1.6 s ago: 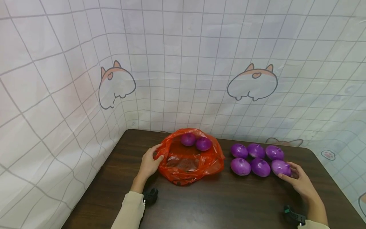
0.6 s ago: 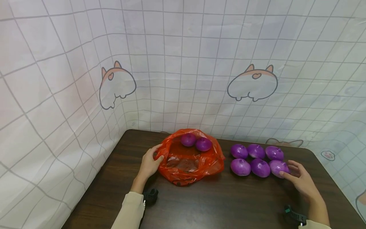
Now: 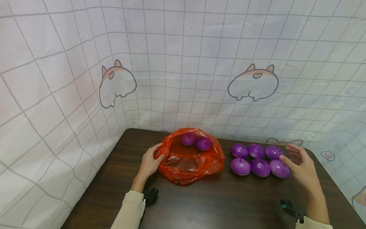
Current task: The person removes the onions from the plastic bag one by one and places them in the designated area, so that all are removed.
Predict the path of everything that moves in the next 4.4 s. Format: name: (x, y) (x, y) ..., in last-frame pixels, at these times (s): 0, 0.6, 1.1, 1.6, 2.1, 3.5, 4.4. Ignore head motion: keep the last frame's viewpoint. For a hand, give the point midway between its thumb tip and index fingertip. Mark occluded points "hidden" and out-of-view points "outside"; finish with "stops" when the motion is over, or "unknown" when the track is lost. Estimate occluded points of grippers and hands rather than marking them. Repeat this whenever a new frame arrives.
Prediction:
purple onion: (188, 139) (188, 139) (188, 139) (188, 139) (187, 139) (183, 151) (188, 155)
right hand: (279, 148) (236, 148) (196, 154) (183, 146) (184, 138) (182, 150) (187, 154)

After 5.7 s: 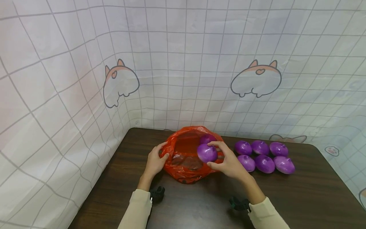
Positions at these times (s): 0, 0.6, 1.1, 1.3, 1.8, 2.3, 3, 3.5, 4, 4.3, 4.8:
purple onion: (207, 153) (224, 151) (237, 151) (242, 150) (250, 154) (253, 161) (250, 172) (249, 176) (249, 177) (249, 178) (248, 180)
right hand: (206, 152) (223, 150) (236, 150) (241, 150) (248, 153) (251, 160) (248, 170) (246, 174) stops

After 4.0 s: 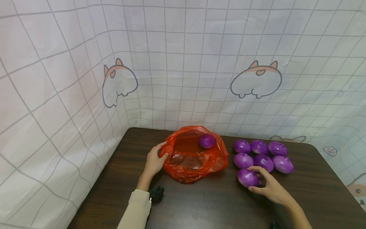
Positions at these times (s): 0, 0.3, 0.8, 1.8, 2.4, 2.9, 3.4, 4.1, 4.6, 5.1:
purple onion: (207, 141) (207, 141) (207, 141) (207, 141) (205, 142) (204, 141) (199, 146) (195, 150) stops
right hand: (245, 175) (245, 176) (247, 175) (198, 154) (195, 141) (199, 139) (195, 145) (191, 148) (193, 148) (195, 149)

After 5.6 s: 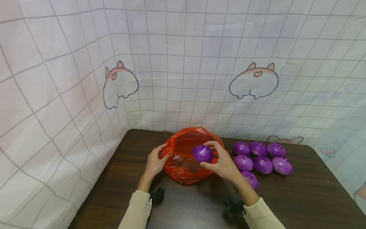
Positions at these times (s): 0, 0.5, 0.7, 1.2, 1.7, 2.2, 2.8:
purple onion: (202, 154) (219, 157) (229, 157) (248, 158) (263, 165) (270, 174) (268, 183)
right hand: (201, 152) (219, 155) (228, 155) (247, 156) (260, 164) (267, 171) (264, 179)

